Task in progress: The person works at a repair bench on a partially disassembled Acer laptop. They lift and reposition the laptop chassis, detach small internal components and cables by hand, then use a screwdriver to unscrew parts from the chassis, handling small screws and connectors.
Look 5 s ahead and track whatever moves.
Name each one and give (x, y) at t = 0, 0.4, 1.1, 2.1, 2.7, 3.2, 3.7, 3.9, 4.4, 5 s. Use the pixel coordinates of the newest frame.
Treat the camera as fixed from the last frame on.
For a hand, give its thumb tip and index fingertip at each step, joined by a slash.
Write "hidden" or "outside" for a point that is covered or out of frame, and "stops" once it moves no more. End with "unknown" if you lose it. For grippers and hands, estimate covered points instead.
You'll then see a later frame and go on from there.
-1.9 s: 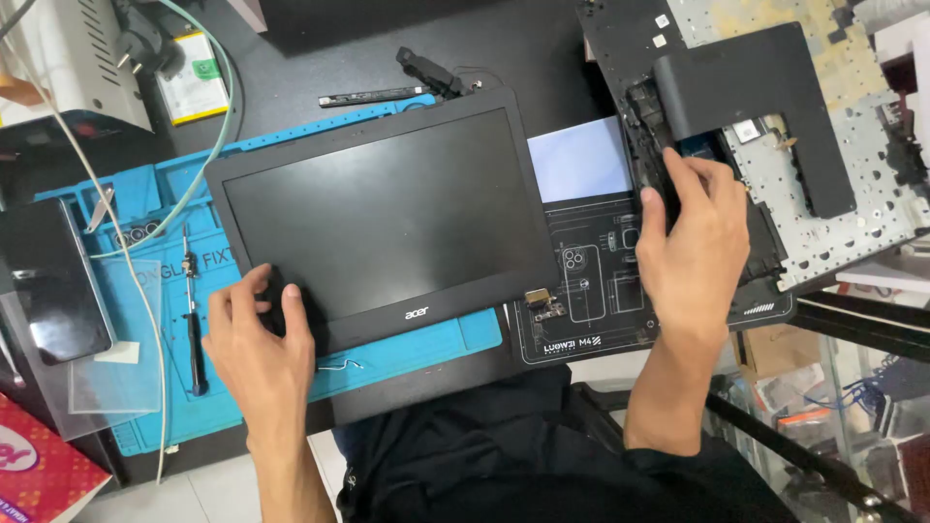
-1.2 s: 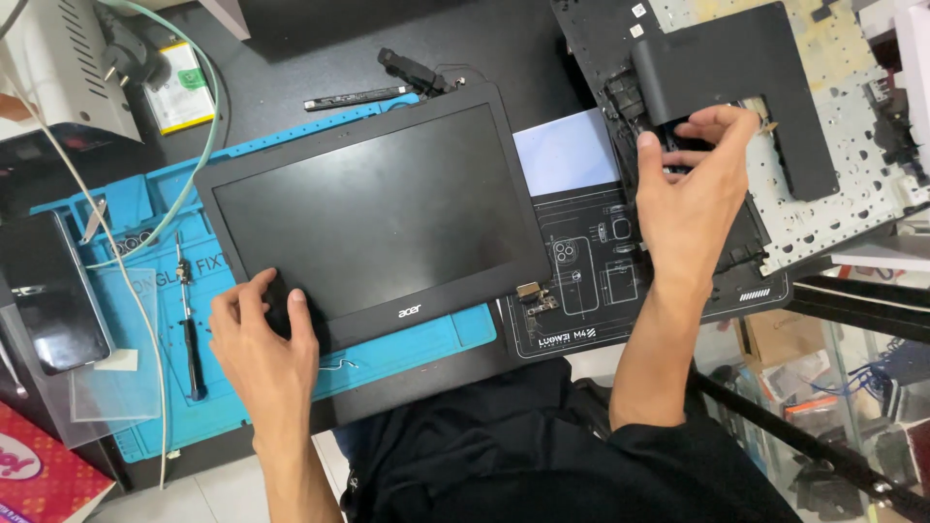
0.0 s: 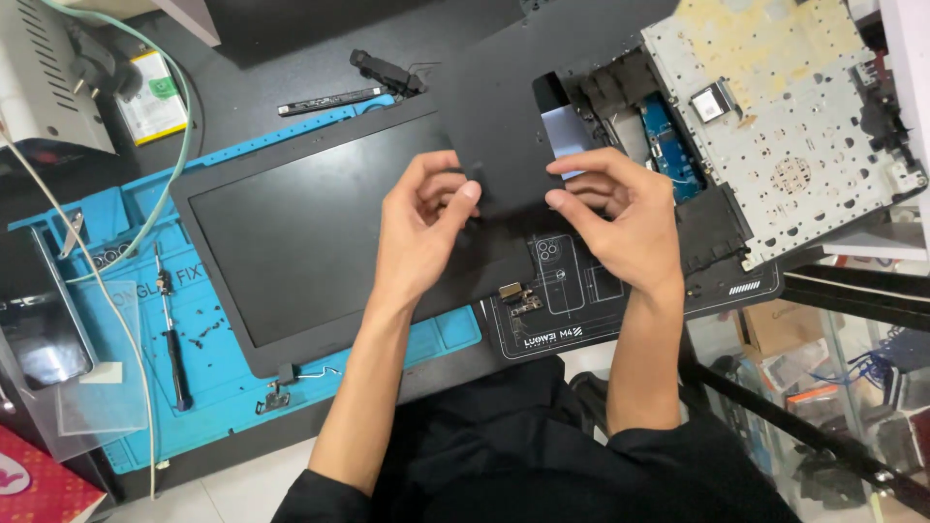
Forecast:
black L-shaped plastic cover panel: (514, 87) (403, 89) (499, 92) (506, 79) stops
laptop keyboard palmrest with metal backplate: (744, 105) (744, 105) (726, 64) (885, 136) (876, 140) (869, 143) (431, 68) (366, 74) (334, 119) (346, 177)
left hand: (470, 187)/(464, 165) (415, 165)/(405, 162) (506, 167)/(508, 160) (519, 177)/(523, 167) (523, 173)/(523, 165) (537, 177)/(554, 165) (474, 276)/(466, 127) (386, 220)/(425, 173) (180, 245)/(309, 247) (203, 255)/(282, 291)
right hand: (549, 201)/(553, 174) (604, 169)/(638, 121) (629, 160)/(663, 152) (893, 323)/(870, 308) unknown

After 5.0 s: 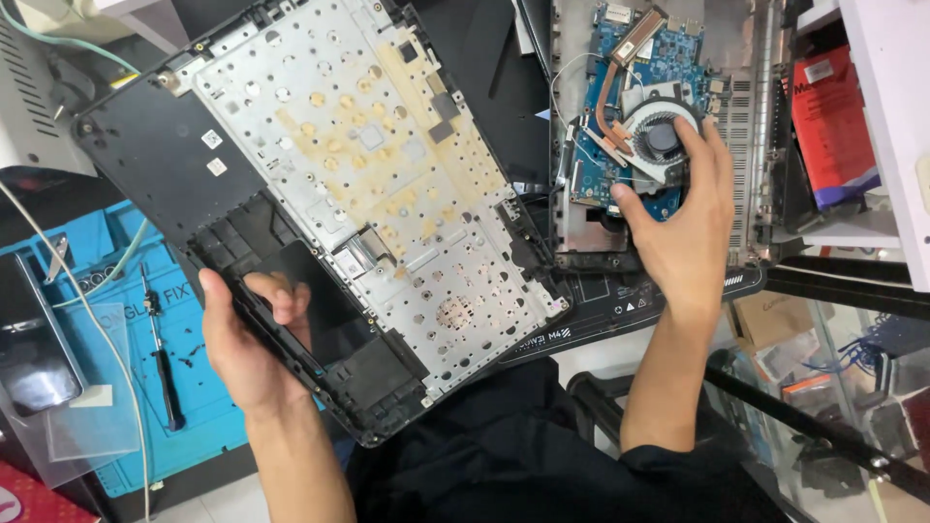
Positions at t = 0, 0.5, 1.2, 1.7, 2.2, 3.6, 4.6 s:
laptop keyboard palmrest with metal backplate: (331, 203) (372, 212) (399, 218) (376, 213) (401, 177) (235, 394) (172, 355)
left hand: (194, 282)/(272, 314) (237, 262)/(300, 298) (253, 262)/(313, 305) (236, 268)/(308, 287) (286, 285)/(319, 264) (74, 503)/(68, 484) (33, 469)/outside
right hand: (621, 193)/(683, 123) (667, 192)/(696, 131) (558, 245)/(550, 223) (554, 234)/(541, 220) (564, 221)/(555, 204) (421, 289)/(389, 285) (495, 315)/(423, 258)

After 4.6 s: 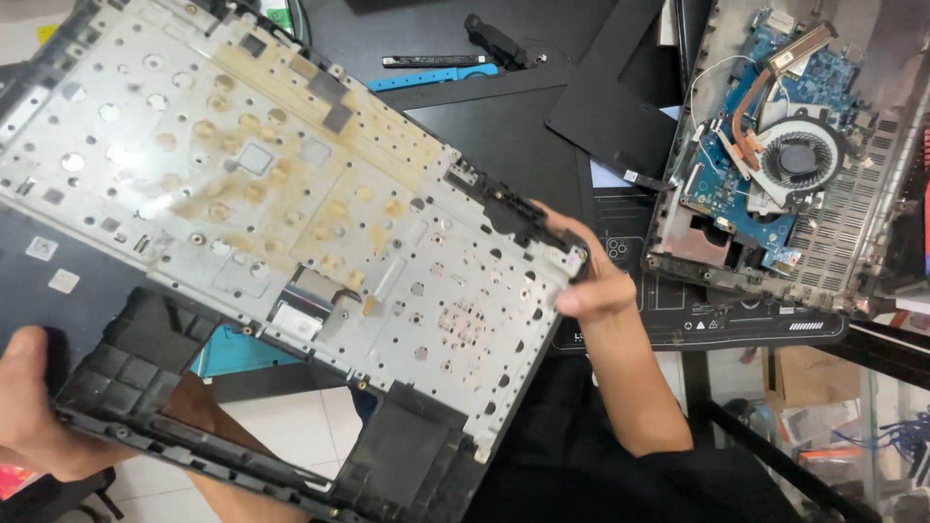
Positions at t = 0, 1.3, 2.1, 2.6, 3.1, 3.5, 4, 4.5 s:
laptop keyboard palmrest with metal backplate: (262, 247) (326, 153) (392, 184) (400, 188) (406, 188) (414, 191) (420, 189) (423, 187)
left hand: (114, 318)/(38, 338) (116, 236)/(139, 225) (215, 198)/(232, 186) (227, 202)/(244, 190) (248, 194)/(264, 188) (271, 197)/(265, 187) (285, 203)/(272, 202) (295, 206)/(276, 203)
right hand: (576, 299)/(512, 223) (488, 295)/(479, 252) (588, 206)/(590, 179) (585, 211)/(588, 176) (585, 214)/(588, 187) (585, 213)/(588, 192) (583, 216)/(587, 196) (566, 199)/(590, 186)

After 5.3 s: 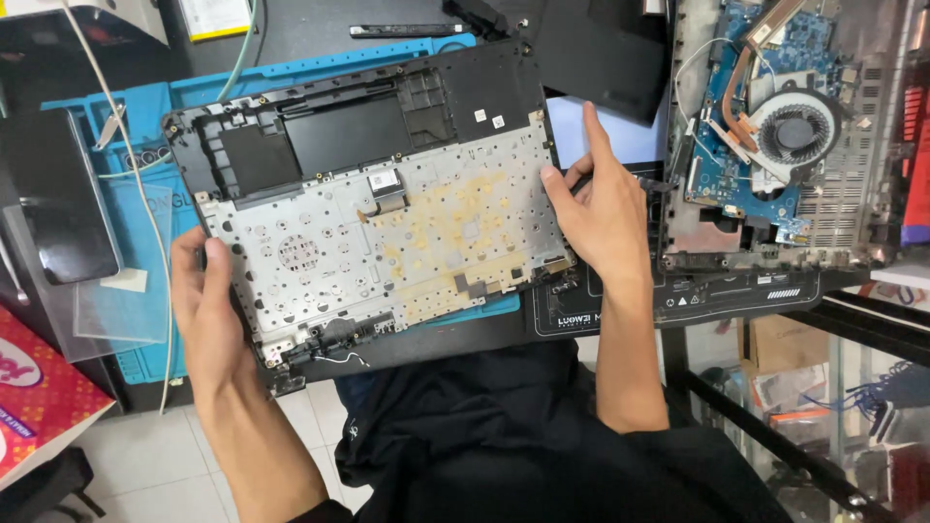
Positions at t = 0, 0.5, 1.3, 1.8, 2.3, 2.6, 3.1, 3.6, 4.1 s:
laptop keyboard palmrest with metal backplate: (371, 200) (336, 210) (418, 142) (478, 169) (363, 260) (336, 275) (220, 174) (388, 221) (387, 201)
Acer laptop screen assembly: (349, 134) (317, 135) (262, 99) (342, 241) (300, 394) (296, 361) (291, 302) (434, 284) (420, 265)
left hand: (221, 243)/(220, 230) (160, 257)/(159, 222) (261, 320)/(220, 268) (29, 271)/(96, 146) (285, 175)/(241, 109) (230, 246)/(216, 209) (79, 262)/(73, 229) (244, 205)/(244, 196) (255, 185)/(226, 180)
right hand: (548, 177)/(585, 115) (528, 182)/(538, 145) (521, 208)/(529, 147) (610, 162)/(644, 67) (485, 262)/(476, 194) (515, 315)/(468, 263) (567, 171)/(535, 69) (542, 186)/(545, 153) (526, 174)/(554, 150)

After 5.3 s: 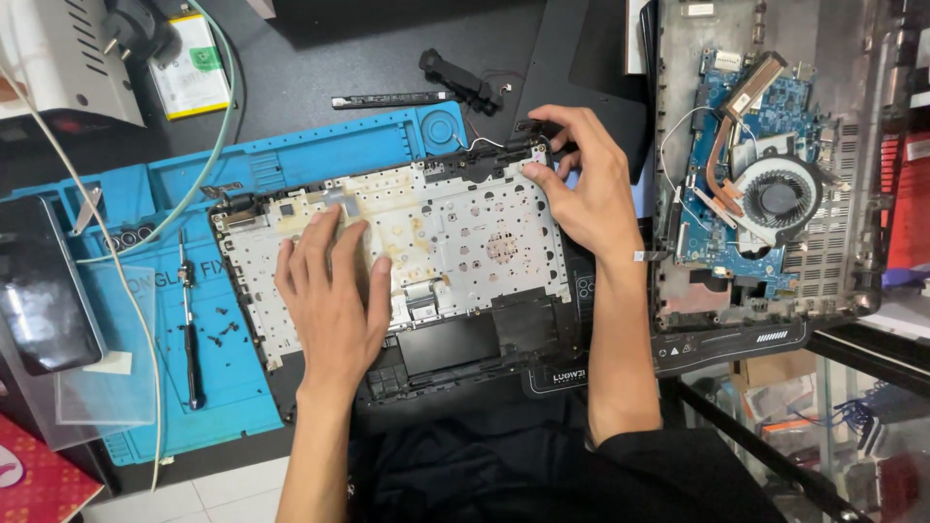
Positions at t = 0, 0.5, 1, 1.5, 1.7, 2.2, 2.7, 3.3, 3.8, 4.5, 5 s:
left hand: (382, 262)/(358, 224) (382, 260)/(359, 222) (379, 258)/(358, 221) (379, 257)/(358, 219) (380, 256)/(359, 219) (381, 257)/(361, 220) (373, 259)/(354, 222) (227, 242)/(203, 184) (226, 236)/(209, 191) (226, 235)/(208, 201) (229, 236)/(213, 224)
right hand: (525, 172)/(536, 118) (527, 168)/(541, 130) (528, 169)/(545, 151) (535, 174)/(542, 162) (538, 181)/(541, 167) (544, 193)/(538, 162) (537, 201)/(527, 172) (290, 281)/(237, 203) (285, 276)/(246, 221) stops

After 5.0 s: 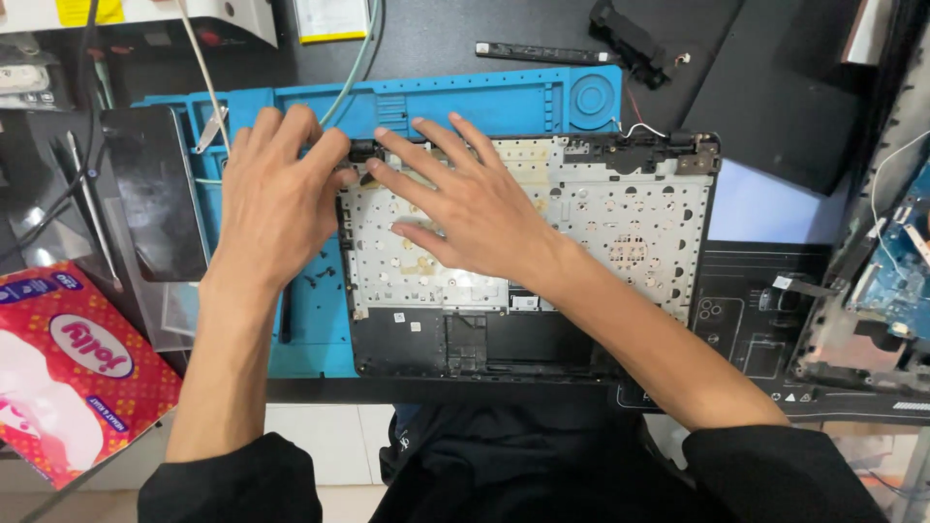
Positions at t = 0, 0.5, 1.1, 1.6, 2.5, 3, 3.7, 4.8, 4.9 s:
left hand: (346, 176)/(336, 162) (340, 178)/(340, 168) (346, 176)/(345, 156) (353, 191)/(343, 158) (312, 188)/(311, 171) (324, 152)/(318, 176) (329, 154)/(314, 171) (331, 155)/(314, 182) (332, 158)/(313, 181)
right hand: (398, 232)/(373, 168) (395, 233)/(373, 170) (398, 232)/(374, 168) (396, 235)/(374, 173) (373, 191)/(373, 149) (338, 190)/(345, 144) (337, 191)/(347, 144) (380, 210)/(368, 165) (367, 208)/(364, 162)

